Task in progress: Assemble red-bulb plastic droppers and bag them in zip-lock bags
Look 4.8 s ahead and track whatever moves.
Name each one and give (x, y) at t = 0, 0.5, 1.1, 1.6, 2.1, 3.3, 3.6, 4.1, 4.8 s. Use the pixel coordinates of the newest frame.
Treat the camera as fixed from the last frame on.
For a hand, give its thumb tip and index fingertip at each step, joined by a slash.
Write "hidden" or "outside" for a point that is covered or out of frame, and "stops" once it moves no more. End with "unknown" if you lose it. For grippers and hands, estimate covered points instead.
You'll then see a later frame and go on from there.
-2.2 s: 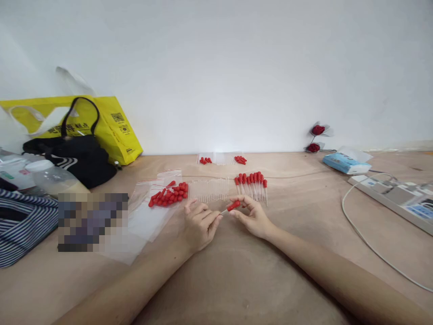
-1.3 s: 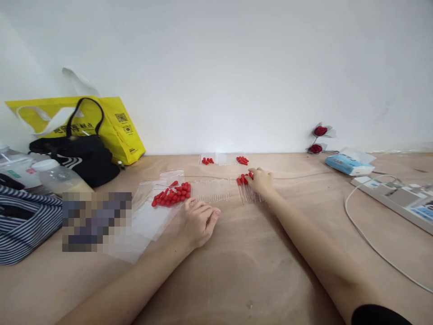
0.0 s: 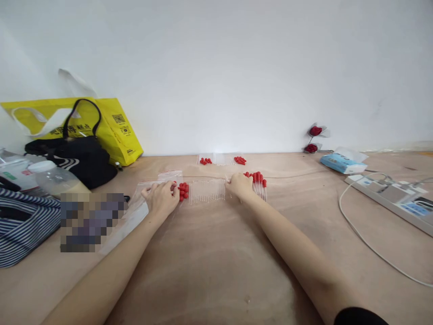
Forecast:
red dropper bulb: (173, 188) (217, 215) (218, 215) (220, 214) (221, 216) (227, 221) (223, 219) (221, 200) (233, 180)
clear dropper tube: (228, 182) (235, 212) (233, 217) (230, 211) (228, 216) (230, 219) (230, 218) (231, 205) hidden
left hand: (176, 187)/(176, 188) (207, 217)/(216, 214) (216, 213)/(217, 215) (216, 214)/(219, 213) (218, 213)/(221, 216) (224, 221)/(226, 225) (222, 219)/(223, 221) (215, 211)/(214, 199) (187, 195)/(185, 191)
right hand: (229, 183)/(231, 185) (243, 214)/(240, 213) (238, 216)/(240, 218) (235, 214)/(230, 212) (233, 220)/(229, 217) (236, 221)/(230, 221) (233, 219)/(230, 218) (236, 207)/(235, 206) (234, 187)/(234, 189)

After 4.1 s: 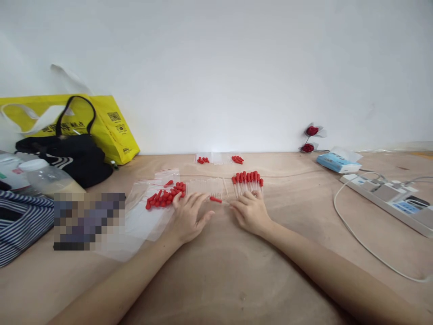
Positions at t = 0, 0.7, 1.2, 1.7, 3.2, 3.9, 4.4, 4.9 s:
red dropper bulb: (215, 200) (229, 179) stops
clear dropper tube: (227, 204) hidden hidden (230, 193) stops
clear dropper tube: hidden hidden hidden hidden (231, 208) (226, 214) (226, 217) (226, 219)
left hand: (211, 210)/(211, 198) (184, 195)/(181, 190) (182, 188)/(176, 190) (180, 186)/(177, 190) (217, 213)/(222, 207) (216, 212)/(221, 215) (219, 218)/(223, 222) (220, 220)/(223, 224)
right hand: (233, 206)/(231, 205) (231, 187)/(231, 188) (228, 186)/(229, 188) (232, 193)/(234, 194) (238, 211)/(235, 209) (233, 218)/(227, 217) (236, 218)/(228, 217) (233, 220)/(226, 221)

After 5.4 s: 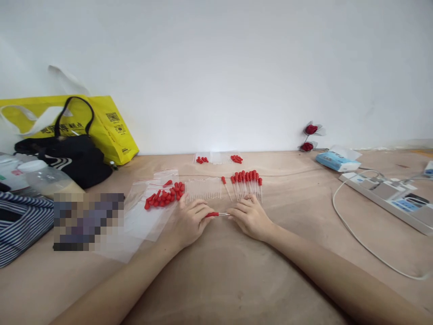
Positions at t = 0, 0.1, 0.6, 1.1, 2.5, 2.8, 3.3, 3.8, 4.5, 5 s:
red dropper bulb: (212, 215) (216, 217) (230, 179) (229, 177) hidden hidden hidden hidden hidden hidden
clear dropper tube: (225, 215) (227, 216) (236, 187) hidden hidden hidden hidden hidden hidden hidden
red dropper bulb: (168, 183) (168, 183) (168, 183) (168, 183) (169, 182) (169, 166) (211, 213) (212, 214) (214, 209) (214, 216)
clear dropper tube: hidden hidden hidden hidden hidden (226, 181) (232, 206) (229, 208) (225, 210) (224, 217)
left hand: (213, 214)/(215, 216) (214, 216)/(216, 219) (210, 210)/(211, 199) (208, 211)/(208, 208) (174, 182)/(166, 183) (174, 170)/(171, 170) (213, 215)/(216, 217) (213, 215)/(217, 211) (214, 212)/(218, 211) (216, 217)/(218, 222)
right hand: (231, 216)/(228, 215) (232, 215)/(230, 215) (234, 189)/(235, 190) (228, 182)/(231, 184) (220, 184)/(224, 188) (227, 182)/(230, 183) (240, 208)/(236, 208) (238, 211)/(232, 210) (234, 215)/(225, 211) (237, 217)/(224, 215)

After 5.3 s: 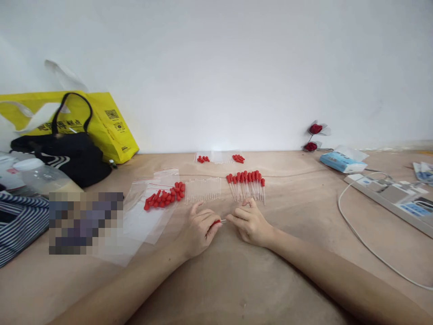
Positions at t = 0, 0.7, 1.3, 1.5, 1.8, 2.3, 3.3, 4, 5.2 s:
red dropper bulb: (216, 222) (214, 219) (233, 173) (235, 176) (234, 179) hidden hidden hidden hidden
clear dropper tube: (225, 220) (225, 217) (237, 183) (236, 184) hidden hidden hidden hidden hidden
red dropper bulb: hidden hidden hidden hidden hidden hidden (217, 207) (218, 215) (217, 219)
clear dropper tube: hidden hidden hidden hidden hidden hidden (243, 204) (229, 215) (227, 220)
left hand: (219, 223)/(220, 226) (219, 219)/(221, 220) (211, 211)/(210, 201) (210, 212)/(210, 204) (209, 211)/(209, 206) (182, 189)/(180, 187) (208, 207)/(214, 207) (219, 216)/(221, 217) (222, 219)/(223, 222)
right hand: (238, 221)/(229, 223) (235, 217)/(225, 216) (238, 186)/(238, 182) (235, 184)/(236, 182) (234, 186)/(234, 186) (222, 184)/(227, 188) (245, 204)/(239, 205) (237, 216)/(234, 218) (230, 219)/(226, 219)

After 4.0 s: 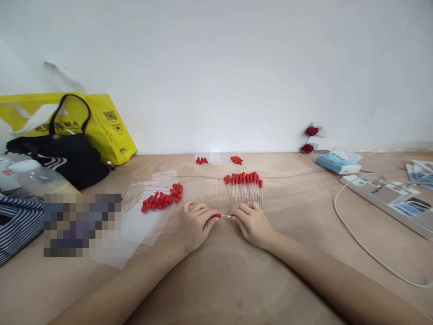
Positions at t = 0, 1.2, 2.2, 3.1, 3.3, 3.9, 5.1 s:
red dropper bulb: (216, 216) (215, 220) (217, 222) (232, 180) (230, 178) hidden hidden
clear dropper tube: (227, 216) (225, 221) (227, 223) (233, 188) hidden hidden hidden
left hand: (217, 217)/(219, 218) (220, 220)/(221, 223) (216, 221)/(213, 228) (203, 207)/(199, 194) (202, 207)/(200, 195) (179, 188)/(169, 190) (214, 225)/(218, 218)
right hand: (235, 217)/(232, 219) (228, 220)/(224, 220) (231, 222)/(227, 223) (232, 186)/(232, 184) (232, 186)/(232, 183) (218, 187)/(221, 188) (237, 217)/(230, 215)

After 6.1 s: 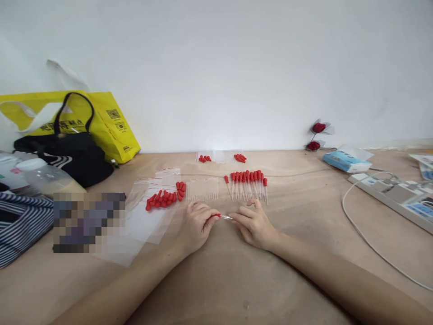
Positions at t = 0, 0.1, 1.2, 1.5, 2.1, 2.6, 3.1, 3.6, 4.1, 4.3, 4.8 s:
red dropper bulb: (216, 216) (218, 219) (220, 221) (224, 204) (228, 181) (229, 182) hidden hidden hidden hidden hidden
clear dropper tube: hidden hidden hidden hidden hidden hidden hidden (219, 182) (238, 203) (236, 210) (232, 212)
left hand: (217, 216)/(220, 219) (218, 218)/(222, 222) (220, 222)/(223, 224) (214, 216)/(222, 210) (198, 201)/(195, 189) (185, 190)/(178, 190) (185, 199)/(176, 198) (178, 192)/(176, 200) (219, 221)/(221, 222) (222, 229)/(227, 215) (219, 215)/(221, 216)
right hand: (237, 221)/(228, 219) (239, 221)/(229, 221) (233, 223)/(228, 221) (234, 222)/(230, 219) (230, 187)/(230, 186) (229, 188)/(230, 187) (217, 187)/(219, 189) (218, 184)/(222, 188) (249, 209)/(243, 209) (250, 212)/(241, 212) (244, 215)/(233, 210)

